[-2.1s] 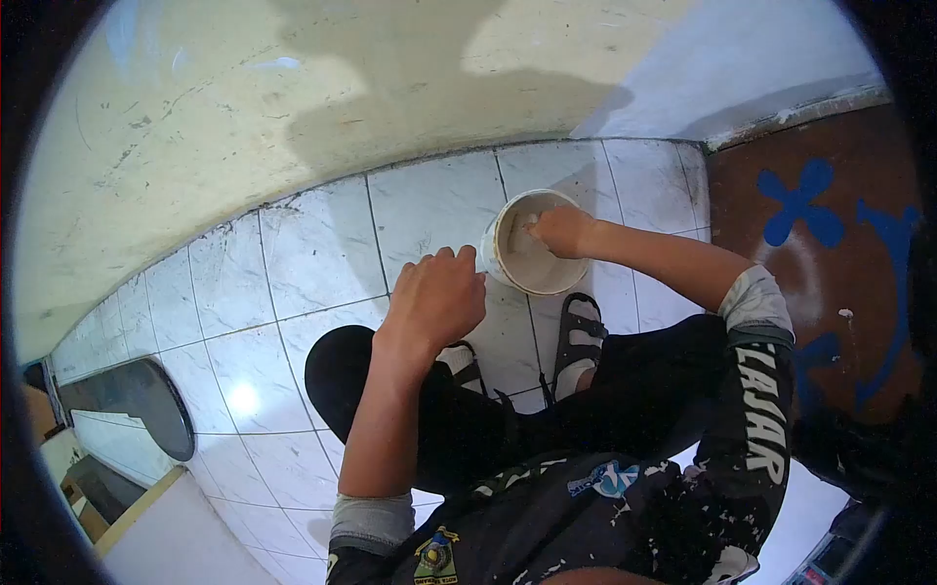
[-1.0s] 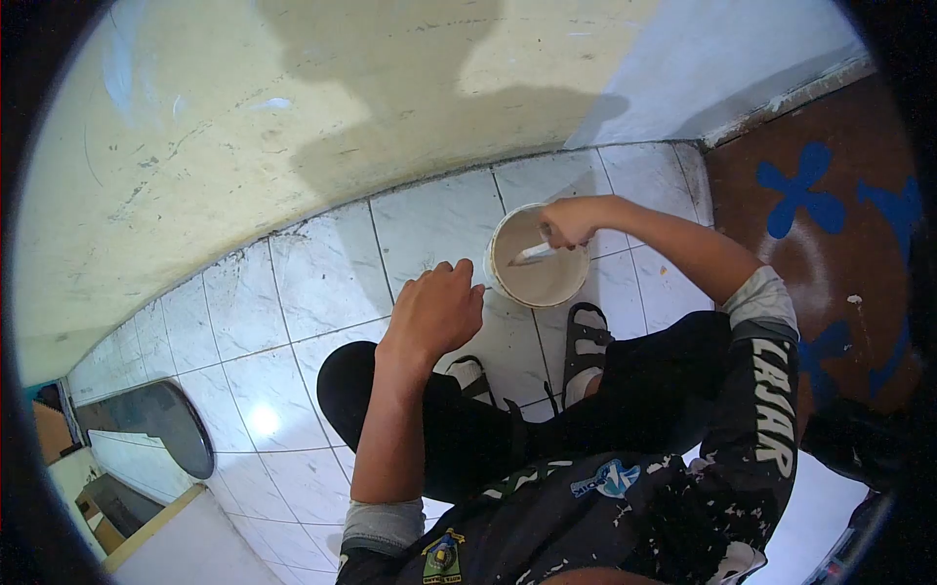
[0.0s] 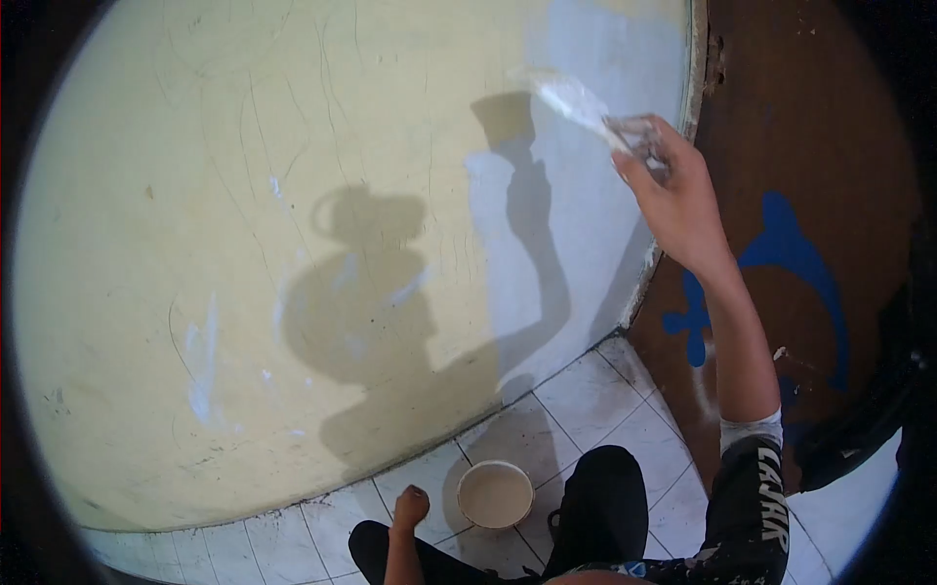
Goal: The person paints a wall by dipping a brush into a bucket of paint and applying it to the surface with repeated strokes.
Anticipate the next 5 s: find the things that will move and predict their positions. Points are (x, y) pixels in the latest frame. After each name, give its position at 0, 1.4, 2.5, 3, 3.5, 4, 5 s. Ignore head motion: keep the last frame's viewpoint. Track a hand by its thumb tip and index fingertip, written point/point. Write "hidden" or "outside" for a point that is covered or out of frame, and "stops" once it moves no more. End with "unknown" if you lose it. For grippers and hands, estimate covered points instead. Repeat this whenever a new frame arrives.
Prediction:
wide white paintbrush: (580, 105) (551, 42) (547, 54) (557, 191) (561, 218) (564, 244) (525, 125)
left hand: (422, 492)/(419, 492) (432, 501)/(428, 502) (435, 503)/(430, 505) stops
right hand: (618, 153)/(611, 131) (574, 71)/(579, 58) (567, 88)/(571, 70) (587, 196)/(586, 182) outside (591, 257)/(588, 239) (545, 168)/(548, 159)

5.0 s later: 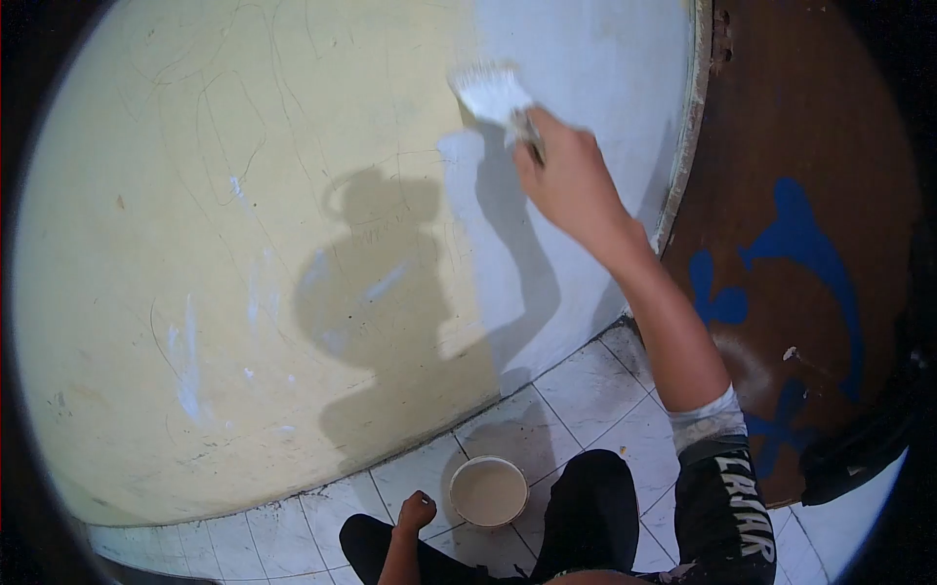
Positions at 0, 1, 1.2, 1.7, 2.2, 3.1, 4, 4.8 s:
wide white paintbrush: (499, 101) (475, 52) (470, 42) (478, 426) (477, 491) (477, 491) (473, 482) (501, 416)
left hand: (432, 500)/(427, 499) (431, 500)/(426, 499) (432, 500)/(426, 498) (415, 519)/(412, 519) (399, 530)/(395, 531) (402, 525)/(397, 524) (398, 527)/(395, 525) (408, 502)/(407, 503)
right hand: (524, 149)/(528, 139) outside (499, 80)/(512, 68) (502, 427)/(485, 405) (496, 492)/(484, 493) (492, 492)/(490, 491) (486, 478)/(488, 473) (535, 418)/(524, 417)

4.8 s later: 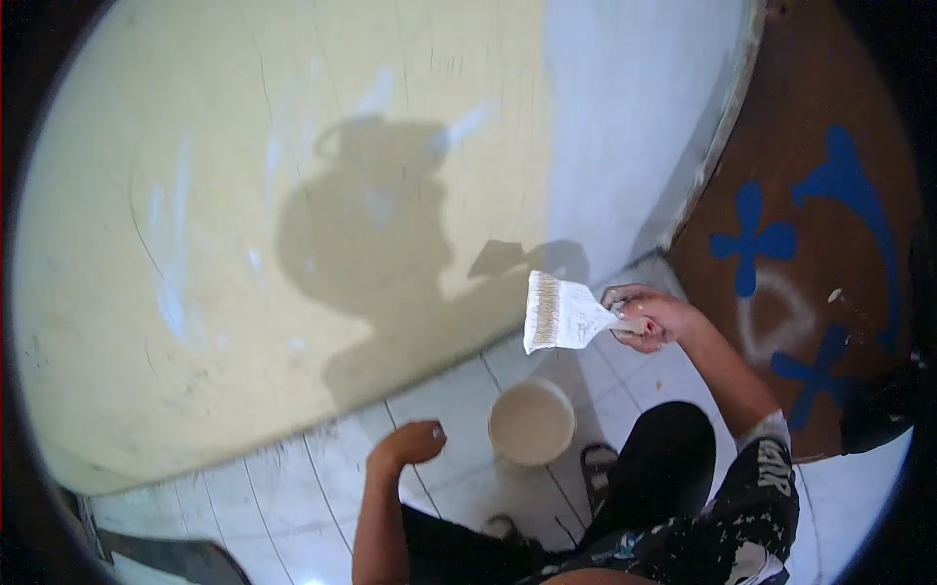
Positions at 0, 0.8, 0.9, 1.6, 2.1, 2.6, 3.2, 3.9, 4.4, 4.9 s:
wide white paintbrush: (577, 314) hidden hidden outside (596, 4) outside outside (625, 85) hidden outside
left hand: (442, 435)/(439, 437) (446, 430)/(443, 428) (449, 425)/(446, 425) (444, 415)/(444, 414) stops

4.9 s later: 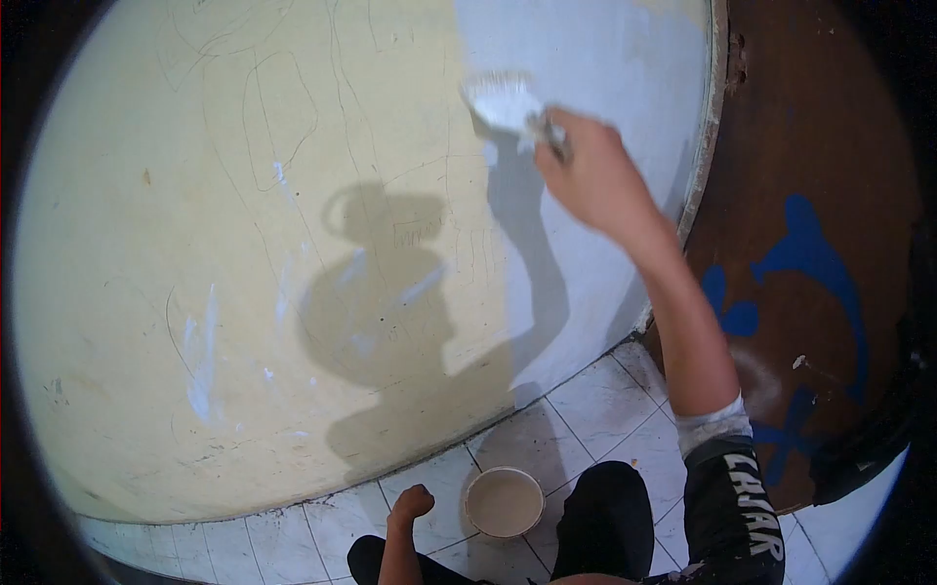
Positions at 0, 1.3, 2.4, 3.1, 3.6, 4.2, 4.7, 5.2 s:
wide white paintbrush: (511, 110) (514, 110) (567, 282) (586, 47) (591, 302) (604, 283) (614, 267) (640, 176)
left hand: (428, 495)/(426, 493) (427, 497)/(425, 496) (431, 495)/(429, 496) (427, 496)/(425, 496) (429, 497)/(425, 498) (432, 501)/(431, 503) (438, 505)/(434, 508) (430, 511)/(428, 513)
right hand: (544, 149)/(548, 139) (542, 155)/(547, 151) (596, 292)/(593, 279) (599, 69)/(609, 59) (613, 314)/(611, 301) (671, 42)/(669, 39) (632, 290)/(631, 277) (661, 171)/(658, 155)

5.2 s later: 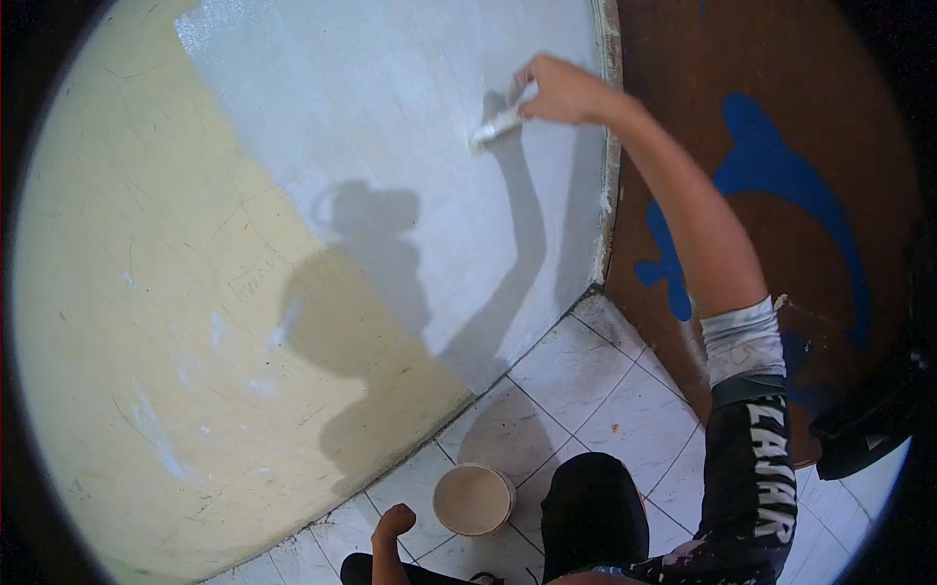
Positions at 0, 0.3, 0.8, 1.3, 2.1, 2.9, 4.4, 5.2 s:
wide white paintbrush: (501, 124) (504, 214) (505, 321) (462, 500) (465, 504) (475, 509) (484, 418) (481, 414)
left hand: (409, 516)/(410, 517) (411, 509)/(409, 509) (427, 543)/(420, 541) (401, 570)/(393, 569) (396, 576)/(389, 574) (429, 558)/(424, 550) (396, 537)/(392, 543) (395, 536)/(392, 541)
right hand: (524, 110)/(522, 91) outside (521, 333)/(525, 315) (478, 497)/(469, 492) (483, 505)/(470, 504) (483, 500)/(483, 495) (494, 424)/(498, 430) (491, 421)/(494, 425)

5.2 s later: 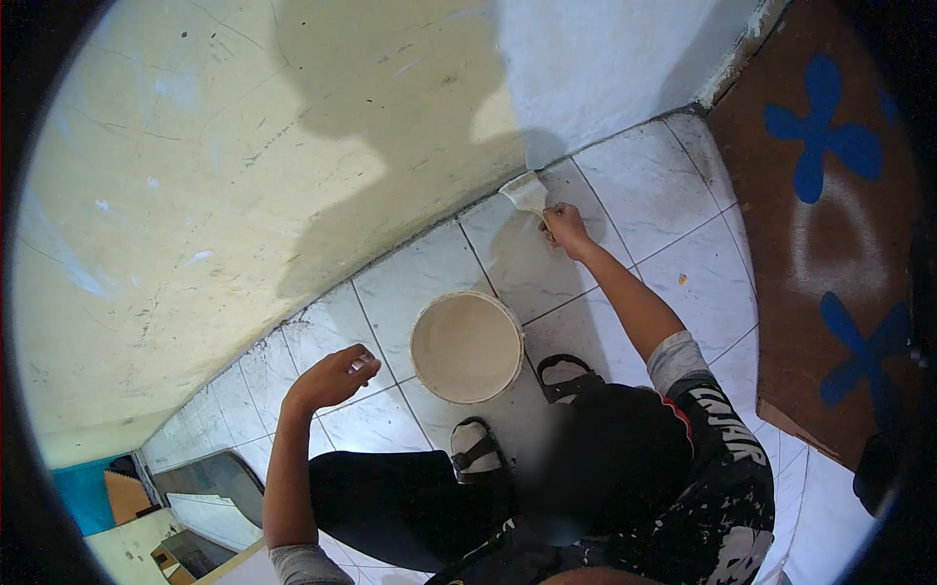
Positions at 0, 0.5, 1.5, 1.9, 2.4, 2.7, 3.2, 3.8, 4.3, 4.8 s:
wide white paintbrush: (531, 197) (539, 203) (532, 196) (527, 195) (526, 144) (525, 129) (528, 193) (507, 95) (525, 189) (517, 140)
right hand: (543, 210)/(544, 217) (550, 218)/(550, 227) (543, 215)/(542, 222) (537, 210)/(540, 217) (545, 168)/(544, 179) (546, 155)/(545, 166) (540, 210)/(540, 218) (534, 130)/(534, 144) (537, 204)/(541, 212) (534, 154)/(536, 164)

